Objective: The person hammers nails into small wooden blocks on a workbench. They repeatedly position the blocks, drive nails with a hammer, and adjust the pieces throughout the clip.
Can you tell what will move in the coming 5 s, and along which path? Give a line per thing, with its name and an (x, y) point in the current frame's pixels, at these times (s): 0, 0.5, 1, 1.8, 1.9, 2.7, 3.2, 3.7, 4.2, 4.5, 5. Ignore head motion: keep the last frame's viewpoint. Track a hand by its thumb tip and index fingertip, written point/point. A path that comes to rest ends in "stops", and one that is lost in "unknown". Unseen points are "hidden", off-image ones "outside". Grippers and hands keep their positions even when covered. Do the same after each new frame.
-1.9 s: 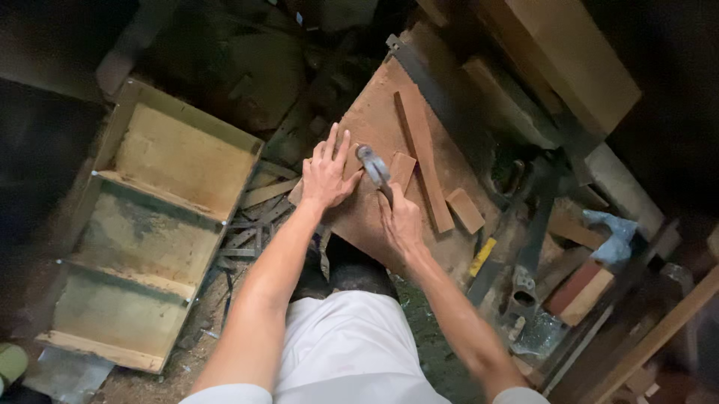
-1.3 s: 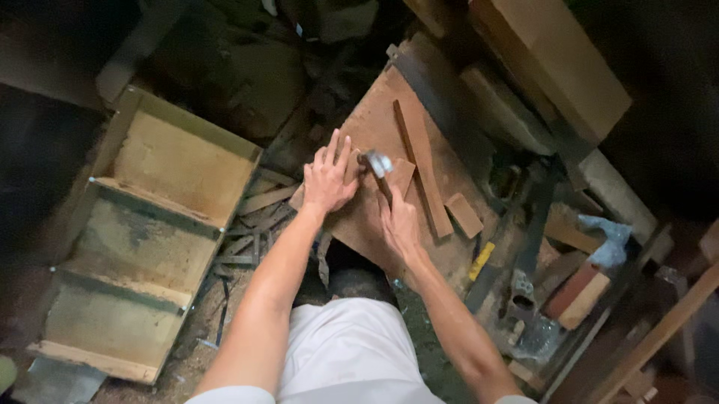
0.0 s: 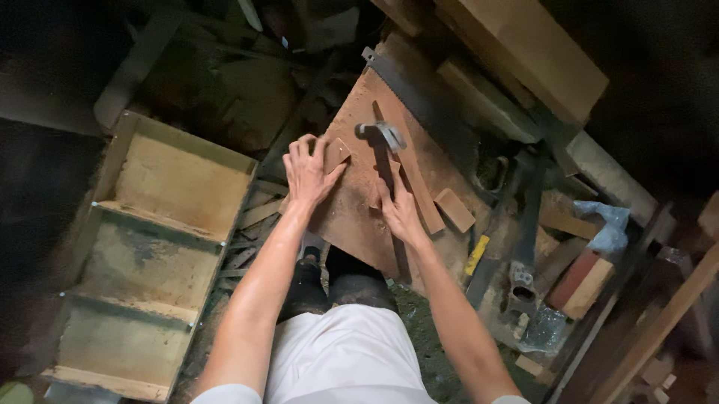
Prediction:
claw hammer with dark wooden handle: (385, 172) (380, 181) (366, 180) (369, 175) (359, 174) (357, 170) (370, 160) (374, 163) (361, 170) (384, 152) (389, 163)
small wooden block with nails: (334, 157) (334, 160) (329, 153) (327, 142) (326, 144) (325, 143) (327, 143) (329, 144) (324, 142) (325, 142) (314, 132)
left hand: (342, 168)/(323, 138) (339, 173)/(319, 146) (333, 163)/(318, 140) (327, 151)/(315, 130) (327, 152)/(315, 131) (327, 154)/(315, 132) (328, 152)/(315, 133) (329, 154)/(316, 134) (328, 152)/(313, 130) (329, 152)/(313, 131) (308, 139)/(302, 130)
right hand: (381, 183)/(382, 171) (379, 203)/(379, 204) (368, 202)/(369, 200) (363, 193)/(370, 191) (359, 195)/(366, 187) (357, 192)/(364, 183) (365, 185)/(370, 181) (366, 188)/(371, 182) (360, 189)/(364, 179) (376, 172)/(394, 163) (386, 183)/(389, 181)

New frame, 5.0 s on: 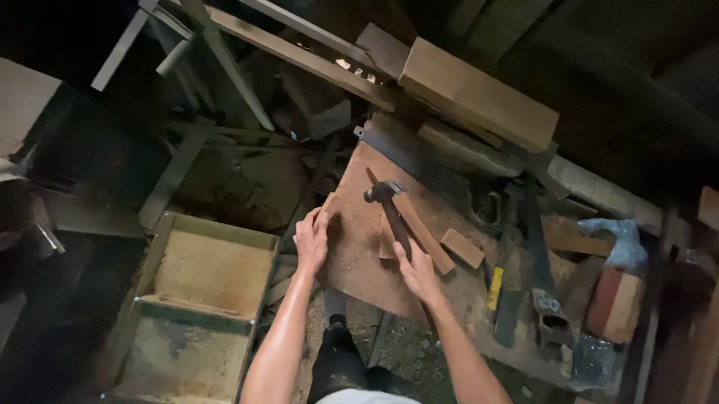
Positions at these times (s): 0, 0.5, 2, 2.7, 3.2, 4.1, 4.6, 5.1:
claw hammer with dark wooden handle: (397, 224) (389, 227) (384, 237) (398, 231) (395, 241) (379, 252) (413, 236) (398, 240)
small wooden block with nails: (328, 210) (343, 223) (340, 223) (337, 220) (343, 229) (340, 233) (326, 221) (333, 220)
left hand: (324, 217)/(318, 210) (346, 235)/(334, 215) (346, 230)/(332, 211) (341, 229)/(328, 216) (347, 240)/(331, 222) (347, 239)/(333, 219) (316, 219)/(331, 225) (337, 225)/(325, 215)
right hand: (396, 243)/(401, 240) (395, 244)/(397, 241) (389, 256)/(392, 258) (402, 249)/(405, 250) (392, 253)/(396, 252) (386, 269)/(391, 259) (413, 255)/(414, 258) (401, 259)/(404, 253)

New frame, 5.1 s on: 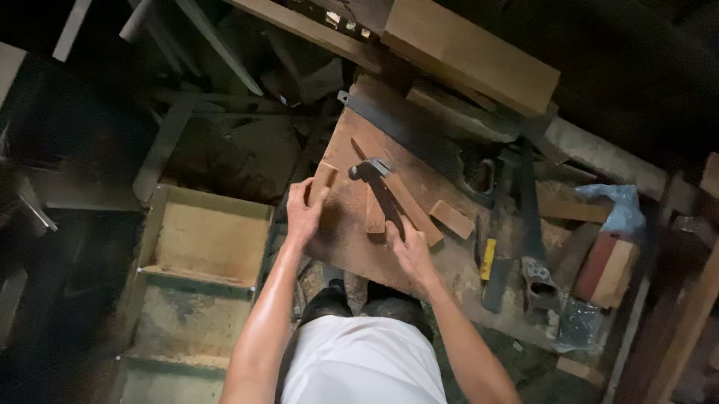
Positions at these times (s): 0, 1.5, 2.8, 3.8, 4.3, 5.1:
claw hammer with dark wooden handle: (388, 204) (366, 215) (389, 200) (396, 185) (395, 195) (407, 180)
small wooden block with nails: (321, 184) (326, 198) (338, 192) (340, 198) (335, 196) (326, 194)
left hand: (325, 190)/(313, 179) (335, 204)/(321, 186) (340, 203)/(330, 179) (332, 187)/(342, 184) (324, 185)/(333, 189) (316, 186)/(321, 169)
right hand: (390, 224)/(393, 217) (372, 234)/(378, 226) (391, 226)/(399, 212) (381, 204)/(389, 211) (402, 211)/(394, 224) (429, 187)/(390, 181)

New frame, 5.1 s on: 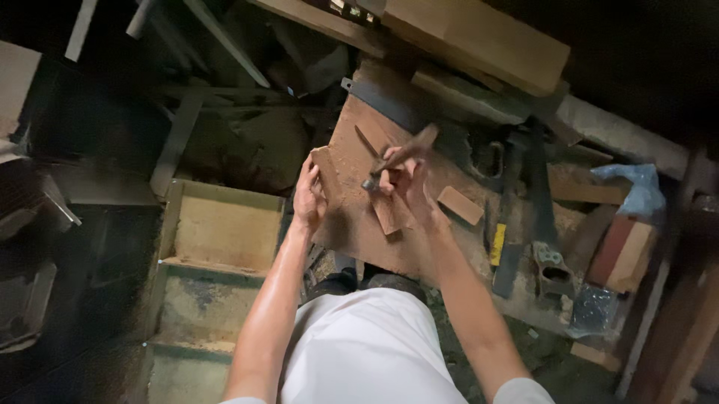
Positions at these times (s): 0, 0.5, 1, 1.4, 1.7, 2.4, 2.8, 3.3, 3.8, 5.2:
claw hammer with dark wooden handle: (402, 156) (403, 160) (375, 144) (347, 135) (343, 133) (339, 118) (352, 132) (349, 131) (362, 134) (355, 139)
small wooden block with nails: (325, 174) (325, 179) (339, 194) (343, 195) stops
left hand: (314, 166)/(319, 150) (335, 183)/(323, 166) (349, 203)/(326, 180) (342, 200)/(327, 181) (343, 205)/(329, 182) (352, 221)/(330, 178) (346, 216)/(331, 180) (360, 216)/(330, 180) (359, 213)/(330, 180) (353, 220)/(329, 180)
right hand: (424, 162)/(386, 158) (384, 160)/(393, 164) (366, 145)/(373, 167) (335, 125)/(351, 145) (327, 121)/(347, 149) (324, 111)/(337, 130) (334, 153)/(340, 164) (337, 138)/(344, 154) (351, 155)/(360, 168) (341, 148)/(352, 169)

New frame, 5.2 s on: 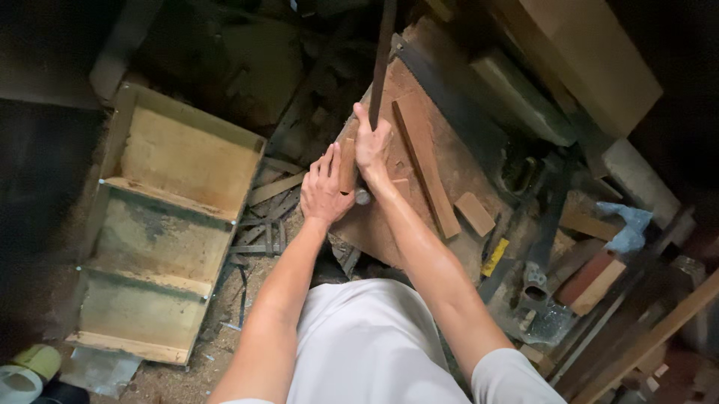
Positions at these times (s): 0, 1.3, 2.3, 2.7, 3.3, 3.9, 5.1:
claw hammer with dark wooden handle: (376, 99) (371, 91) (368, 111) (374, 102) (388, 106) (366, 96) (414, 96)
right hand: (358, 106)/(362, 133) (356, 103)/(358, 115) (354, 123)/(350, 123) (362, 113)/(357, 124) (369, 124)/(375, 131) (354, 104)/(353, 114) (398, 101)/(387, 116)

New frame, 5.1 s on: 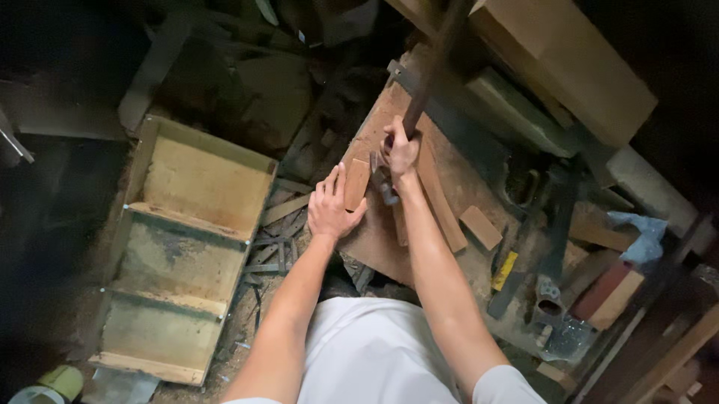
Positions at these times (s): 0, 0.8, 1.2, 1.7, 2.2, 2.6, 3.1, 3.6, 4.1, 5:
claw hammer with dark wooden handle: (413, 112) (392, 179) (397, 175) (379, 169) (378, 167) (376, 167) (373, 176) (366, 174) (367, 180) (371, 184)
small wooden block with nails: (356, 184) (350, 178) (354, 170) (371, 182) (365, 188) (357, 192) (353, 196) (346, 192) stops
small plain wooden block: (401, 224) (401, 224) (388, 202) (373, 192) (379, 192) (375, 188) (380, 201) (373, 197) (375, 204) (375, 212)
left hand: (364, 201)/(340, 162) (356, 195)/(340, 161) (355, 180)/(346, 159) (372, 195)/(382, 153) (379, 201)/(369, 158) (369, 206)/(370, 159) (368, 203)/(364, 160) (356, 202)/(349, 163) (350, 199)/(341, 157) (367, 197)/(359, 170)
right hand: (398, 118)/(388, 133) (388, 215)/(414, 195) (379, 204)/(388, 186) (372, 199)/(378, 180) (367, 201)/(378, 181) (371, 201)/(380, 179) (369, 202)/(387, 182) (369, 202)/(378, 186) (370, 202)/(379, 190) (378, 200)/(385, 194)

